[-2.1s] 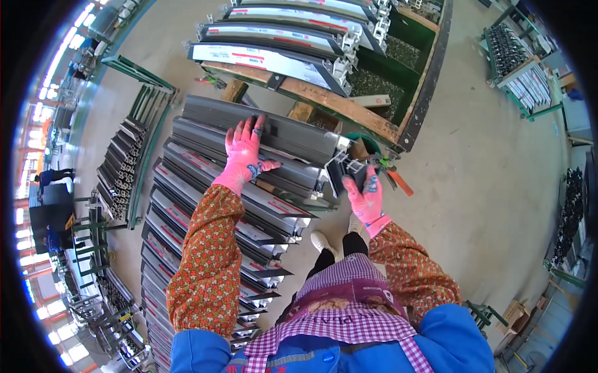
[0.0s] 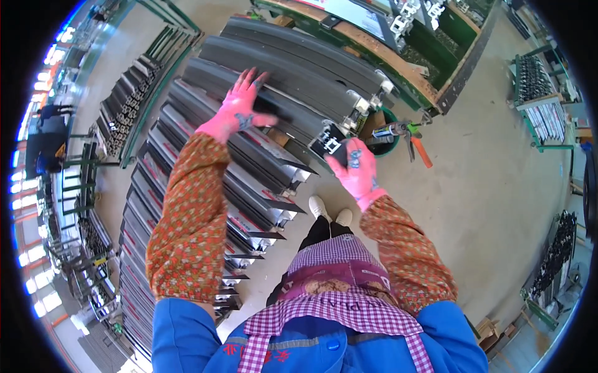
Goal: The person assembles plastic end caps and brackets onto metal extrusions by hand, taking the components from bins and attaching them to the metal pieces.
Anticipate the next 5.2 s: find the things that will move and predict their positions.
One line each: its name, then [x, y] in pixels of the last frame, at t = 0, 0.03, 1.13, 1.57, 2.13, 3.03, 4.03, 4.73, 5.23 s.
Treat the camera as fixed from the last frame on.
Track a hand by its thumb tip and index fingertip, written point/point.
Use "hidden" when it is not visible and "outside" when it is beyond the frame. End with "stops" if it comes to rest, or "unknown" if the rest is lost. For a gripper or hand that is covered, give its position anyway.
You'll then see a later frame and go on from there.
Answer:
short black profile block: [331, 144] [329, 146] [320, 158] [358, 178] [287, 177] [372, 189] [288, 221] [310, 245] [249, 257]
dark grey metal extrusion: [262, 101] [259, 102] [260, 88] stops
dark grey metal extrusion: [238, 143] [238, 143] [241, 125] [238, 115] stops
dark grey metal extrusion: [233, 174] [233, 174] [233, 174] [233, 174] [226, 160] [229, 165] [223, 138] stops
dark grey metal extrusion: [230, 205] [230, 205] [230, 205] [230, 205] [230, 205] [230, 205] [210, 187] [207, 166] [207, 166]
dark grey metal extrusion: [228, 236] [228, 236] [228, 236] [228, 236] [228, 236] [228, 236] [228, 236] [188, 254] [181, 242]
left hand: [267, 127]/[258, 76] [262, 132]/[255, 79] [258, 136]/[236, 90] [241, 166]/[237, 113] [239, 159]/[227, 116] [231, 193]/[222, 140] [229, 194]/[215, 149] [204, 223]/[182, 186] [214, 211]/[194, 176]
right hand: [328, 157]/[343, 145] [330, 158]/[344, 147] [319, 173]/[332, 160] [349, 176]/[359, 172] [285, 194]/[302, 179] [383, 184]/[389, 180] [287, 238]/[301, 223] [307, 252]/[318, 247] [258, 272]/[256, 259]

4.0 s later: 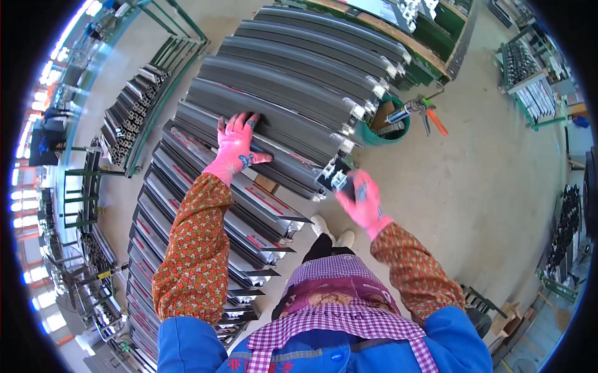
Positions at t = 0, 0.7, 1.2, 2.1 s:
short black profile block: [338, 178] [357, 208] [297, 221] [326, 188]
dark grey metal extrusion: [251, 149] [243, 135] stops
dark grey metal extrusion: [239, 191] [233, 189] [226, 179] [224, 173]
left hand: [269, 160]/[256, 113] [240, 193]/[218, 149] [250, 181]/[230, 142] [277, 181]/[251, 141]
right hand: [338, 196]/[351, 179] [354, 216]/[365, 210] [305, 241]/[307, 221] [325, 193]/[343, 170]

